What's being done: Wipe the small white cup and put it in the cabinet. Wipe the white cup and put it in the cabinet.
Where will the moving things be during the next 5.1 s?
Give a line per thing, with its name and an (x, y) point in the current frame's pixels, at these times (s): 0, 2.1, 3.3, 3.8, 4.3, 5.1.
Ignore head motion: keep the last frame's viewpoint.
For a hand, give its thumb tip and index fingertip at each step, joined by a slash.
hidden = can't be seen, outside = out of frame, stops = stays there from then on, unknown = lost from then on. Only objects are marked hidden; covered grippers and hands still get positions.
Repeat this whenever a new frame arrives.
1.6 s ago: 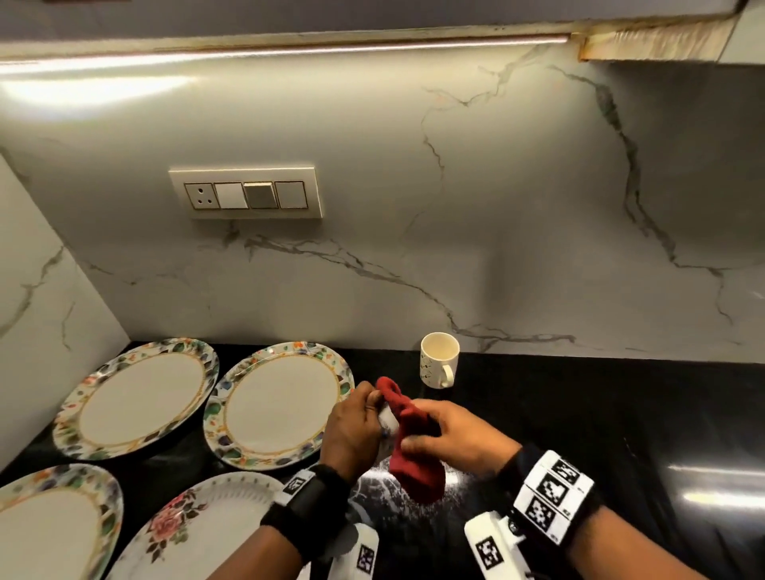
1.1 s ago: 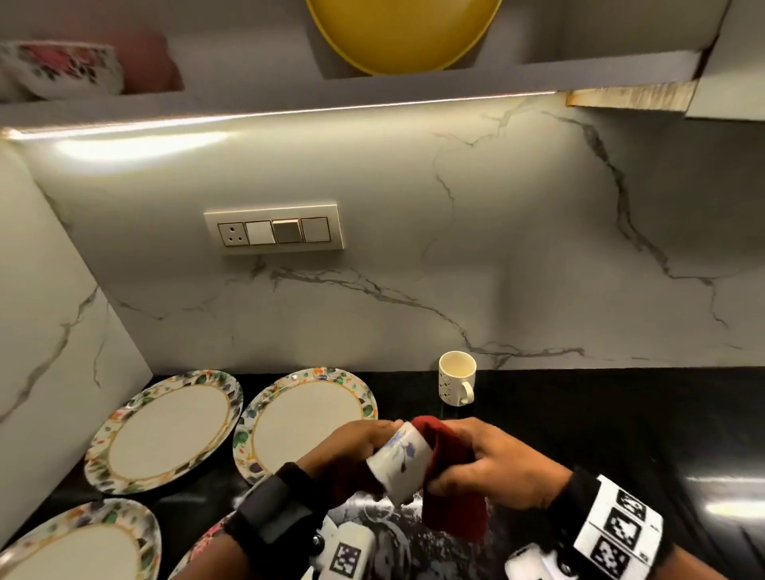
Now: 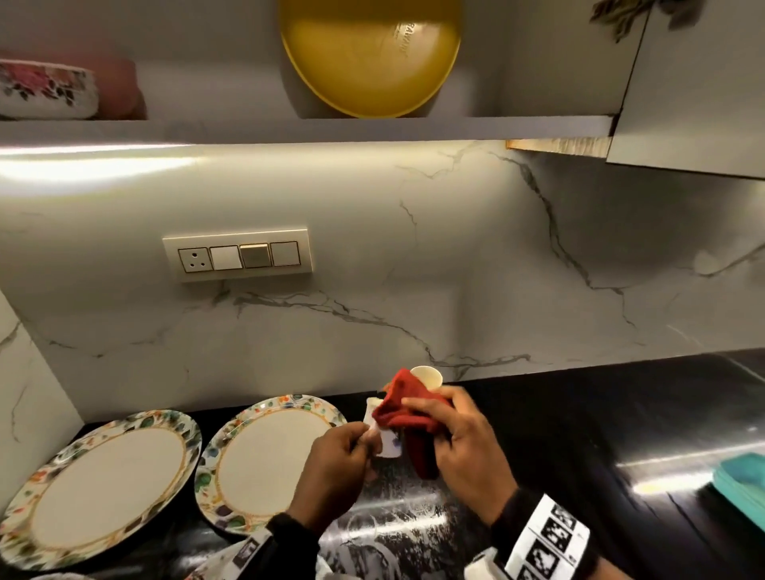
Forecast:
small white cup with blue flower: (382, 431) (402, 268) (175, 93) (181, 98) stops
red cloth: (409, 413) hidden hidden hidden (481, 524) (520, 477)
left hand: (374, 433)/(379, 459) (434, 302)/(407, 282) (155, 97)/(151, 65) (164, 122)/(164, 82) (379, 364)/(383, 351) (447, 400)/(438, 405)
right hand: (431, 427)/(399, 401) (413, 304)/(428, 334) (197, 87)/(212, 88) unknown

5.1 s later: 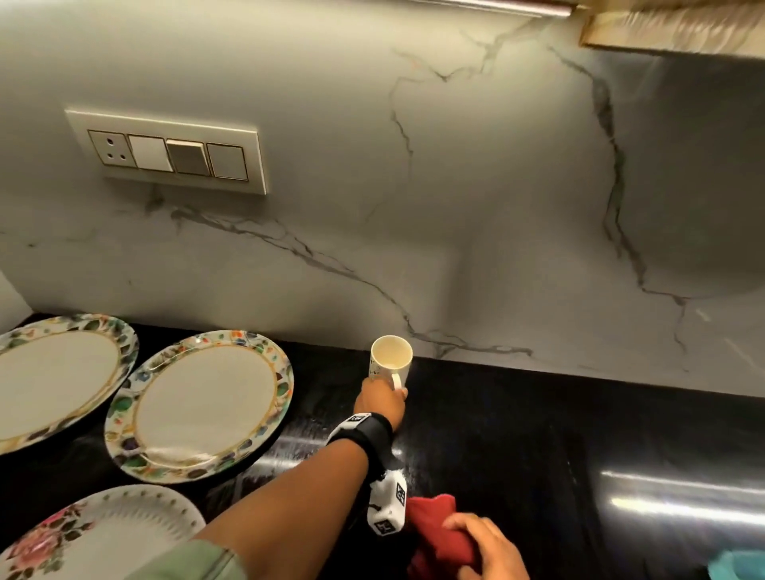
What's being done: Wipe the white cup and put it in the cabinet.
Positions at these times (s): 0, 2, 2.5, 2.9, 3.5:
white mug with diamond pattern: (390, 362) (242, 487) (211, 469) (199, 439) (244, 501)
red cloth: (438, 536) outside (245, 469) (155, 529) (185, 466)
left hand: (401, 390)/(390, 392) (142, 493)/(199, 525) (172, 429)/(201, 477) (181, 432)/(198, 478) (216, 479)/(214, 511)
right hand: outside/(434, 521) (363, 477)/(348, 417) (324, 431)/(318, 389) (251, 530)/(216, 503) (285, 422)/(247, 428)

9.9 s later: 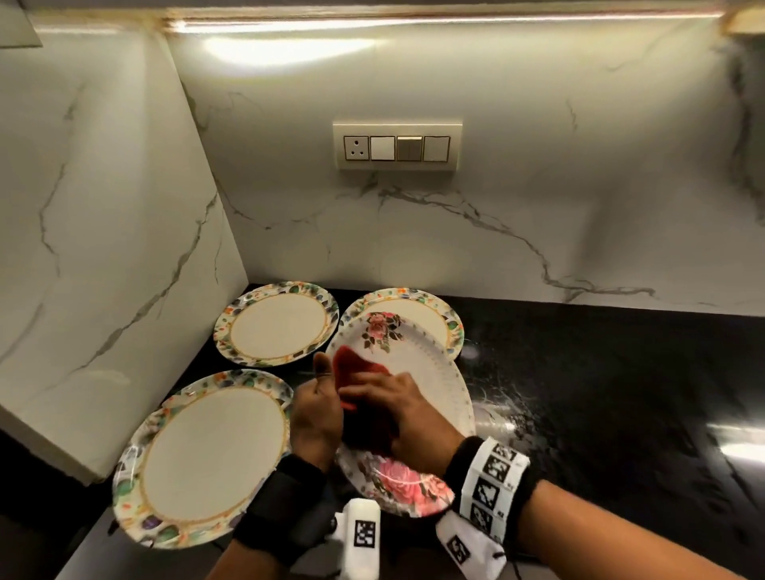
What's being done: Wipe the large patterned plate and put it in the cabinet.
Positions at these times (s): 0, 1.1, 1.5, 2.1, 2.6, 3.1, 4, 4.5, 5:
red cloth: (361, 398) (454, 311) (446, 380) (588, 338) (585, 354) (470, 272) (468, 265) (492, 287) (468, 366)
white plate with pink roses: (400, 413) (452, 342) (461, 324) (582, 292) (515, 318) (481, 344) (447, 325) (471, 284) (524, 269)
left hand: (324, 353)/(352, 384) (373, 302)/(380, 346) (375, 296)/(389, 328) (491, 240)/(493, 274) (400, 314)/(410, 327) (419, 287)/(421, 321) (392, 272)/(396, 311) (414, 255)/(422, 285) (467, 298)/(454, 332)
right hand: (367, 431)/(342, 390) (447, 346)/(435, 307) (466, 432)/(429, 391) (543, 335)/(555, 304) (562, 333)/(552, 331) (477, 293)/(455, 267) (487, 305)/(464, 273) (486, 312)/(485, 266) (461, 363)/(450, 365)

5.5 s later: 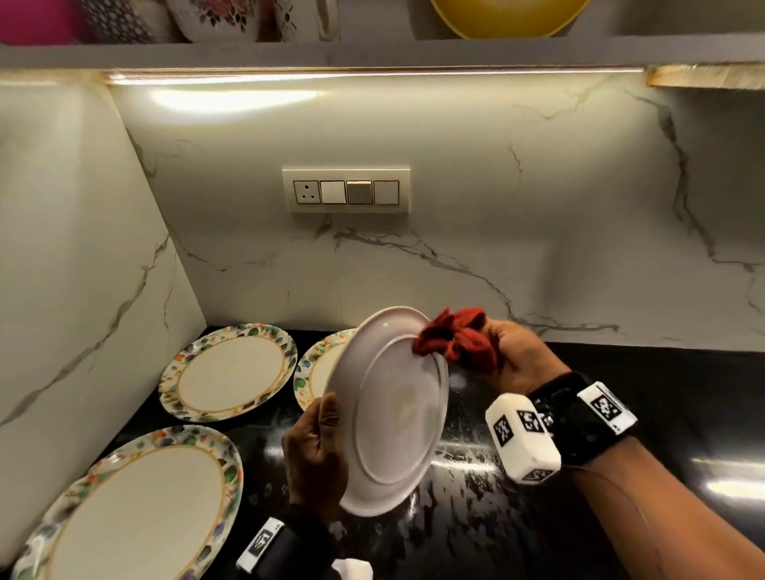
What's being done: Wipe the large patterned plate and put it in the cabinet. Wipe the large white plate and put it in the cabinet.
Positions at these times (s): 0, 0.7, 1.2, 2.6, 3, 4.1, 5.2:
red cloth: (459, 338) (442, 438) (442, 438) (442, 438) (442, 438) (442, 438) (434, 352)
white plate with pink roses: (388, 409) (361, 303) outside outside outside hidden hidden
cream plate with colorful patterned rim: (323, 368) (323, 368) (323, 368) (323, 368) (323, 368) (323, 368) (379, 371)
left hand: (331, 402)/(350, 417) (255, 275)/(271, 289) outside outside outside (357, 313)/(354, 304) (320, 354)/(332, 373)
right hand: (464, 340)/(451, 328) (450, 326)/(456, 313) outside outside outside (448, 367)/(453, 352) (446, 361)/(447, 339)

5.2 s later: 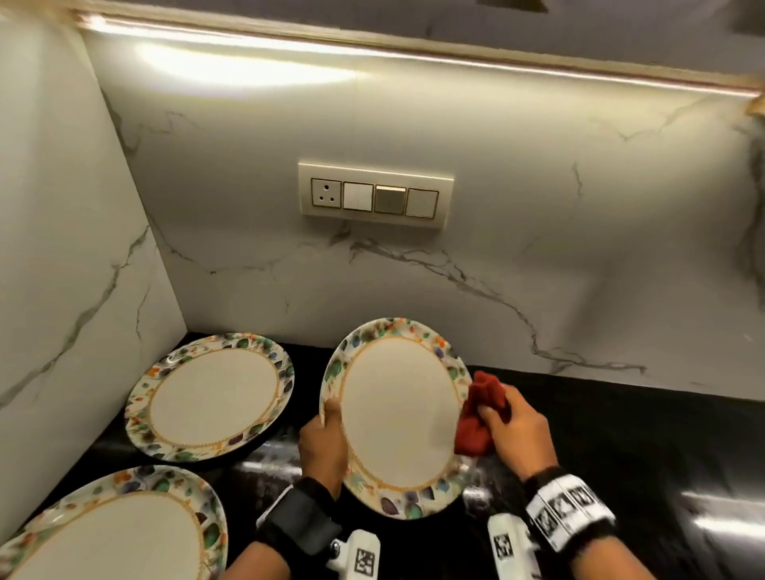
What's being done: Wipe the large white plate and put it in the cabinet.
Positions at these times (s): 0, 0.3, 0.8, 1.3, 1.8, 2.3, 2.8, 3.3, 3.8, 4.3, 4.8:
red cloth: (479, 414) (482, 391) (462, 442) (512, 575) (527, 344) (486, 460) (482, 505) (485, 492) (549, 452) (500, 466) (433, 368)
cream plate with colorful patterned rim: (398, 416) (434, 426) (477, 449) (460, 452) (480, 440) (483, 433) (456, 408) (421, 402) (425, 379) (366, 402) (383, 444)
left hand: (331, 395)/(342, 415) (378, 388)/(390, 408) (373, 394)/(409, 418) (349, 412)/(379, 436) (422, 378)/(410, 405) (463, 401)/(447, 404) (424, 382)/(411, 390) (359, 363)/(369, 382) (324, 383)/(339, 411) (263, 370)/(292, 379) (337, 367)/(344, 409)
right hand: (482, 414)/(484, 386) (479, 384)/(483, 364) (411, 474)/(391, 437) outside (503, 346)/(476, 310) (456, 460)/(448, 404) (437, 528)/(415, 470) (432, 511)/(423, 475) (500, 422)/(497, 377) (492, 451)/(482, 431) (436, 371)/(428, 323)

